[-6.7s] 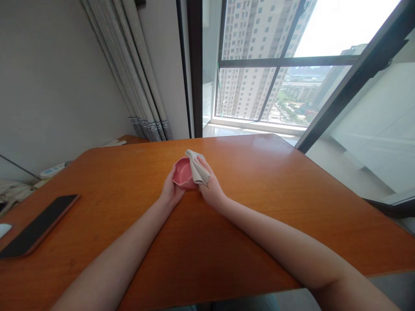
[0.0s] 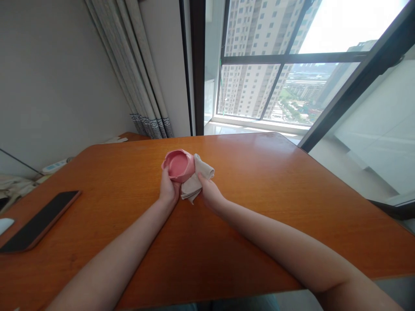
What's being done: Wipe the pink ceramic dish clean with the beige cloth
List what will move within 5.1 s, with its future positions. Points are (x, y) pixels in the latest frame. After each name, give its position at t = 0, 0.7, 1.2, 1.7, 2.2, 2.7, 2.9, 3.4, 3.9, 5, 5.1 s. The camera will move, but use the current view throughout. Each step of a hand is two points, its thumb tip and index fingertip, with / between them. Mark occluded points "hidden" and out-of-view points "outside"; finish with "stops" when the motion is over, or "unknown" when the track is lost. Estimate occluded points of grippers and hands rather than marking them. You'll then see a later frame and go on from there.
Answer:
pink ceramic dish: (179, 165) (189, 170) (186, 172) (194, 174) (193, 176) (195, 177) (188, 171) (193, 173) (193, 174) (238, 153) (241, 154)
beige cloth: (197, 177) (204, 176) (203, 173) (207, 168) (208, 167) (209, 166) (206, 177) (210, 172) (210, 173) (205, 179) (206, 179)
left hand: (171, 164)/(174, 159) (181, 165)/(183, 161) (178, 168)/(175, 162) (182, 166)/(179, 163) (183, 167)/(181, 166) (186, 167)/(185, 167) (178, 165)/(181, 162) (181, 166)/(183, 164) (182, 168)/(183, 165) (204, 187)/(205, 177) (205, 190)/(206, 179)
right hand: (198, 171)/(194, 169) (204, 167)/(202, 164) (204, 166)/(199, 165) (207, 162)/(202, 162) (207, 161)/(201, 161) (209, 161)/(203, 161) (204, 164)/(199, 164) (206, 162)/(201, 161) (206, 162)/(200, 162) (245, 147)/(242, 144) (245, 147)/(242, 144)

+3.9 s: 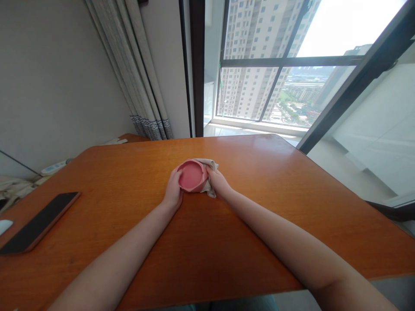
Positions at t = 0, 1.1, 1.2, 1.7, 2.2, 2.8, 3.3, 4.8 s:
pink ceramic dish: (193, 175) (238, 155) (240, 156) (248, 158) (255, 160) stops
beige cloth: (209, 175) (205, 180) (205, 180) (204, 179) (204, 180) (190, 170) (194, 175) (195, 175)
left hand: (182, 170)/(183, 166) (204, 189)/(205, 178) (205, 191)/(206, 180) (205, 193)/(206, 191) (201, 182)/(201, 181) (180, 170)/(179, 170) (178, 172)/(177, 170) (183, 175)/(181, 168)
right hand: (206, 164)/(200, 164) (244, 149)/(241, 146) (244, 149)/(241, 146) unknown

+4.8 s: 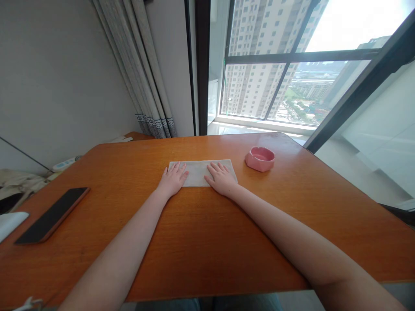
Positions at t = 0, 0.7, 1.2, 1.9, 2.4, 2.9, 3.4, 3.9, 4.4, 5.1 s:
beige cloth: (200, 173) (199, 172) (198, 171) (189, 176) (190, 175) (211, 185) (283, 190) stops
left hand: (187, 172)/(186, 165) (173, 170)/(166, 167) (168, 169)/(167, 166) (200, 181)/(205, 177) (207, 184)/(208, 177) (193, 172)/(195, 172) (200, 178)/(202, 180) (201, 190)/(205, 189) stops
right hand: (206, 175)/(208, 165) (213, 172)/(221, 161) (215, 167)/(216, 165) (201, 183)/(200, 175) (213, 171)/(206, 166) (225, 192)/(222, 189) (302, 192)/(291, 191) (202, 188)/(191, 179) stops

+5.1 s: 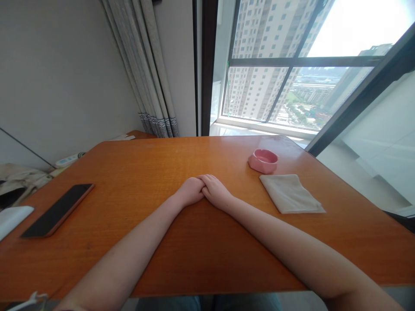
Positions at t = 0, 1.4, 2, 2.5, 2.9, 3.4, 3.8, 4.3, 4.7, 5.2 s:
pink ceramic dish: (263, 161) (263, 161) (243, 159) (212, 171) (148, 156) (143, 163) stops
beige cloth: (290, 193) (290, 193) (290, 193) (290, 193) (290, 193) (290, 193) (254, 193) (214, 193) (177, 197) (126, 201)
left hand: (203, 190)/(208, 188) (208, 186)/(199, 190) (210, 186)/(210, 182) (213, 186)/(209, 187) (158, 162)/(156, 165) (150, 167)/(150, 168) (165, 165)/(163, 155) (232, 210)/(239, 197) (200, 209)/(209, 193) (148, 210)/(161, 193)
right hand: (205, 187)/(196, 181) (265, 161)/(277, 156) (241, 170)/(250, 168) (215, 187)/(217, 178) (222, 177)/(219, 166) (220, 179)/(218, 170) unknown

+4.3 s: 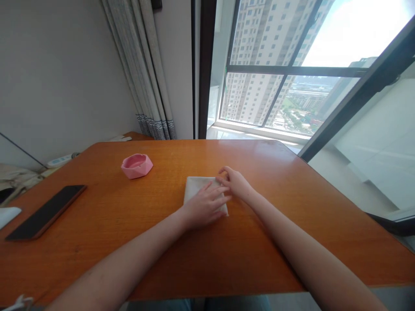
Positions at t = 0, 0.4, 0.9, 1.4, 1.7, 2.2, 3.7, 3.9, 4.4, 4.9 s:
beige cloth: (205, 195) (169, 199) (118, 203) stops
left hand: (223, 212)/(230, 199) (192, 211)/(202, 196) (140, 212)/(153, 195) (209, 176)/(212, 177) (211, 177)/(212, 178) (210, 178)/(212, 181) (208, 179)/(211, 177) stops
right hand: (221, 177)/(222, 175) (232, 173)/(230, 175) (229, 175)/(227, 175) (229, 173)/(228, 173) (227, 174)/(225, 174) (213, 177)/(210, 175) (208, 174)/(207, 175) stops

